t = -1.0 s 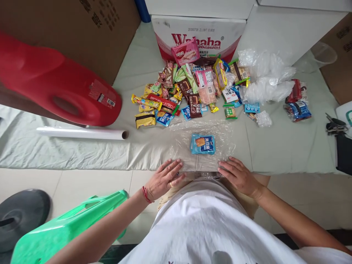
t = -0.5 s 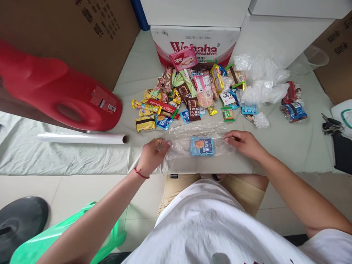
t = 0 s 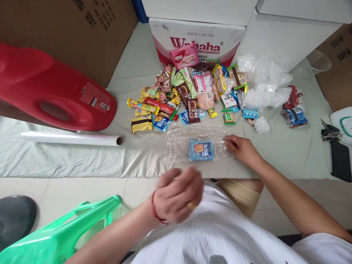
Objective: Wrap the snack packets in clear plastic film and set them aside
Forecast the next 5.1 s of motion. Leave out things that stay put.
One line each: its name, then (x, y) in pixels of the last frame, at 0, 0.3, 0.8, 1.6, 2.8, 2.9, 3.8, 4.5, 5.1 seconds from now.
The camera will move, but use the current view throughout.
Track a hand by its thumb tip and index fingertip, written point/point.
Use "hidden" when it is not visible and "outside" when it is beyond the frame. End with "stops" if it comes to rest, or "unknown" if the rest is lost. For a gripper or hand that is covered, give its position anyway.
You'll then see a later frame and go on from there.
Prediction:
light blue biscuit packet stack: (201, 150) (204, 150) (204, 151) (195, 154) (199, 151) (200, 151) (199, 151) (217, 144) (282, 126)
clear plastic film sheet: (198, 145) (200, 142) (200, 144) (193, 154) (208, 153) (209, 153) (201, 151) (218, 144) (282, 126)
right hand: (227, 143)/(224, 142) (221, 129)/(219, 127) (202, 132)/(203, 131) (205, 163)/(189, 160) (220, 154)/(221, 156) (221, 153)/(222, 156) (213, 170)/(206, 163) (250, 158)/(238, 149) (289, 125)/(285, 123)

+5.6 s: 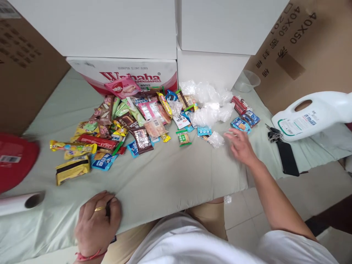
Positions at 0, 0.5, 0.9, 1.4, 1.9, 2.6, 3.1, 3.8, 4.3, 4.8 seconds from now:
clear plastic film sheet: (216, 139) (195, 159) (181, 162) (167, 155) (176, 158) (180, 170) (188, 170) (186, 174) (179, 181) (179, 184)
left hand: (116, 199)/(117, 195) (166, 187)/(165, 183) (174, 169)/(171, 167) (159, 159)/(155, 158) (160, 158)/(158, 157) (164, 161)/(166, 158) (176, 166)/(175, 176) (145, 166)/(150, 172) (157, 176)/(161, 174) (155, 175)/(158, 176)
right hand: (232, 141)/(226, 134) (197, 166)/(198, 165) (188, 170)/(190, 167) (188, 167)/(193, 161) (194, 158)/(196, 158) (193, 155)/(199, 158) (201, 160)/(205, 165) (221, 162)/(223, 165) (177, 169)/(180, 156) (165, 169)/(164, 158)

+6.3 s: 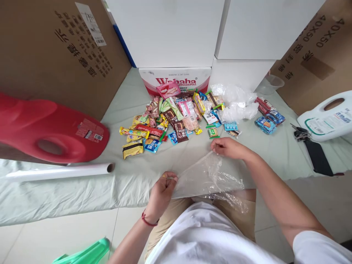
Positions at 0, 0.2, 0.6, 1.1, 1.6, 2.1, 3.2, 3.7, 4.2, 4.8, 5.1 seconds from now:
clear plastic film sheet: (212, 178) (206, 177) (209, 174) (203, 165) (201, 163) (214, 167) (199, 167) (204, 160) (203, 167) (207, 168) (207, 168)
blue biscuit packet: (230, 127) (230, 127) (230, 127) (230, 127) (230, 127) (230, 127) (230, 127) (230, 127) (230, 127) (239, 127) (227, 150)
left hand: (177, 177)/(176, 179) (173, 184)/(178, 175) (188, 188)/(200, 180) (187, 192)/(201, 186) (185, 193)/(201, 187) (185, 194)/(202, 193) (180, 191)/(191, 182) (185, 168)/(190, 165) (187, 160)/(187, 148) (193, 161)/(191, 148) (189, 158)/(190, 147)
right hand: (214, 152)/(213, 152) (200, 150)/(197, 152) (197, 147)/(206, 155) (210, 147)/(209, 150) (201, 142)/(210, 150) (226, 146)/(232, 147) (172, 147)/(161, 147) (183, 196)/(178, 182) (214, 168)/(209, 166) (239, 125)/(243, 123) (229, 146)/(228, 146)

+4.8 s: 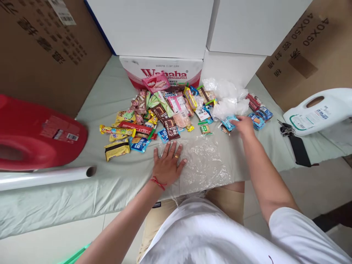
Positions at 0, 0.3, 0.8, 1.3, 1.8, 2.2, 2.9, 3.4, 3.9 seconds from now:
blue biscuit packet: (230, 123) (219, 148) (194, 162) (194, 162) (194, 162) (194, 162) (194, 162) (196, 166) (200, 167)
blue biscuit packet: hidden hidden (209, 110) (209, 110) (210, 111) (220, 117) (195, 170) (199, 164) (203, 166)
crumpled plastic film wad: (223, 111) (223, 111) (217, 123) (231, 108) (233, 113) stops
right hand: (230, 121)/(234, 120) (221, 144)/(220, 143) (215, 129)/(222, 116) (232, 118)/(239, 105) (209, 119)/(218, 113) (220, 118)/(222, 121) (201, 169)/(190, 159) (204, 166)/(195, 155) (206, 165)/(205, 165)

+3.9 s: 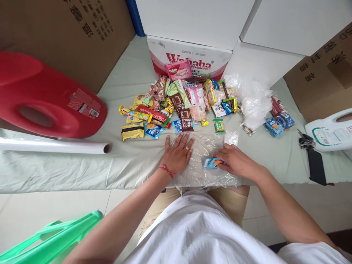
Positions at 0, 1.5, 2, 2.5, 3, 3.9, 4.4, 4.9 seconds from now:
blue biscuit packet: (212, 164) (197, 161) (197, 161) (197, 161) (196, 163) (201, 160) stops
blue biscuit packet: (213, 163) (203, 160) (203, 160) (203, 160) (197, 162) hidden hidden hidden
blue biscuit packet: (178, 126) (177, 126) (186, 123) (203, 158) (197, 162) stops
blue biscuit packet: (153, 131) (153, 131) (153, 131) (153, 131) (153, 131) (153, 131) (149, 129) (205, 155)
right hand: (216, 163)/(216, 163) (188, 128)/(183, 127) (186, 121)/(184, 119) (201, 152)/(197, 148) (196, 172)/(190, 157) (186, 157)/(182, 144) (156, 132)/(153, 133) (208, 145)/(205, 146)

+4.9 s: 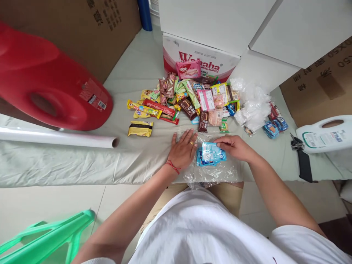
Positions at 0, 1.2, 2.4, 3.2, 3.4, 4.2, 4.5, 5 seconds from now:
clear plastic film sheet: (212, 160) (204, 149) (200, 150) (203, 155) (203, 155) (214, 158) (220, 162) (217, 162)
left hand: (196, 145)/(198, 134) (175, 153)/(172, 152) (204, 165)/(212, 157) (186, 144)/(185, 141) (188, 144)/(188, 143) (212, 154)/(218, 152) (213, 160)/(216, 157) (214, 173)/(221, 158)
right hand: (216, 143)/(212, 144) (229, 149)/(229, 153) (221, 155)/(219, 159) (214, 168)/(207, 170) (213, 168)/(207, 170) (217, 177)/(209, 171) (231, 156)/(222, 156) (229, 166)/(231, 169)

